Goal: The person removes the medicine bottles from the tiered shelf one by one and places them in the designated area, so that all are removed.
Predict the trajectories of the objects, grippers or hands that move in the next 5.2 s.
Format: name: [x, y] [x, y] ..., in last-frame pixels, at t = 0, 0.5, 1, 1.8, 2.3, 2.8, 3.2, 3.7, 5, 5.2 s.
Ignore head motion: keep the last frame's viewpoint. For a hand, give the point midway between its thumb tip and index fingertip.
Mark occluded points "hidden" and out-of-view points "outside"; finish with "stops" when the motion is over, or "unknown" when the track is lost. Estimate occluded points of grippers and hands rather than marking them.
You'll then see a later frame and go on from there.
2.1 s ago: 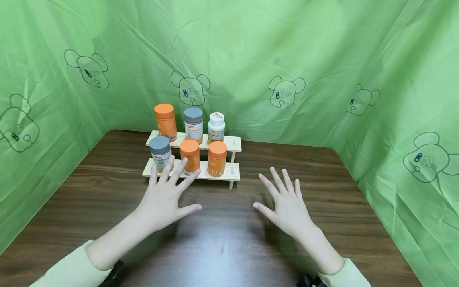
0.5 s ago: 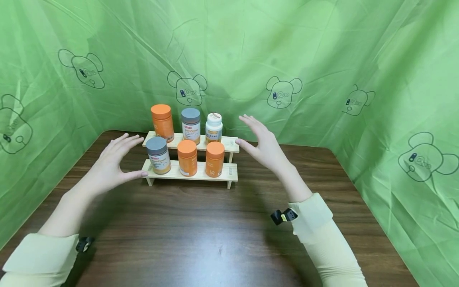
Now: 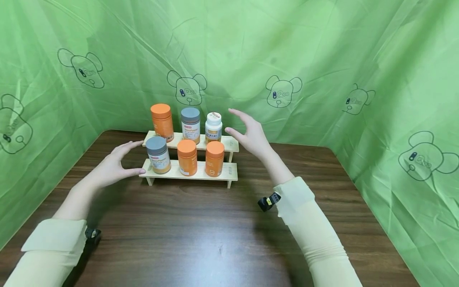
small white bottle with yellow label: [213, 128] [213, 128] [213, 128] [219, 127] [231, 127] [245, 128] [254, 132] [259, 138] [258, 147] [259, 146]
left hand: [141, 157] [139, 158] [142, 167] stops
right hand: [225, 118] [213, 117] [210, 117] [217, 114] [230, 112] [245, 114] [255, 119] [261, 128] [263, 138] [265, 136]

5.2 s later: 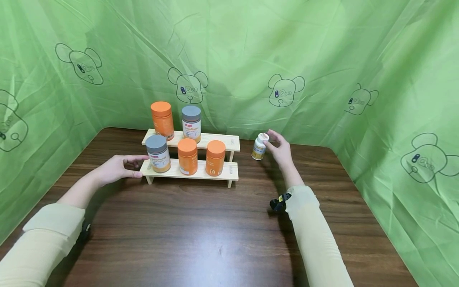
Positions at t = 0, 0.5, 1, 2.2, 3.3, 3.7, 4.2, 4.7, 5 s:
gray-capped bottle with white and orange label: [191, 124] [191, 124] [191, 124] [191, 124] [191, 124] [192, 124] [191, 124] [200, 123] [207, 119]
right hand: [266, 135] [265, 128] [259, 119] [210, 108] [189, 110] [188, 111] [188, 110] [198, 107] [207, 104]

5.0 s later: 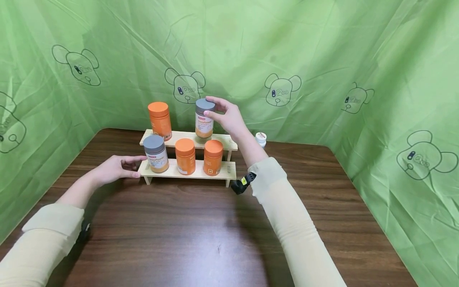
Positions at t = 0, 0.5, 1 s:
gray-capped bottle with white and orange label: [204, 119] [221, 116] [237, 118]
right hand: [204, 104] [221, 100] [239, 103]

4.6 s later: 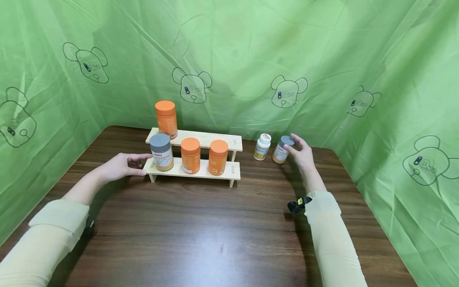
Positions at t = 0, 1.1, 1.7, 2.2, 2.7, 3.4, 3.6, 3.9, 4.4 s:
right hand: [289, 139] [288, 121] [272, 108] [251, 99] [226, 97] [197, 97] [190, 99] [179, 102] [172, 105]

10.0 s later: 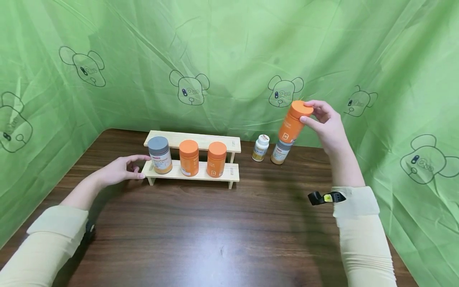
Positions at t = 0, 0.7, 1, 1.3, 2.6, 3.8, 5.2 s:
orange bottle with orange cap: [295, 122] [312, 137] [313, 143] [310, 148] [301, 155] stops
right hand: [303, 111] [321, 128] [321, 136] [317, 142] [307, 149] [307, 134] [254, 140]

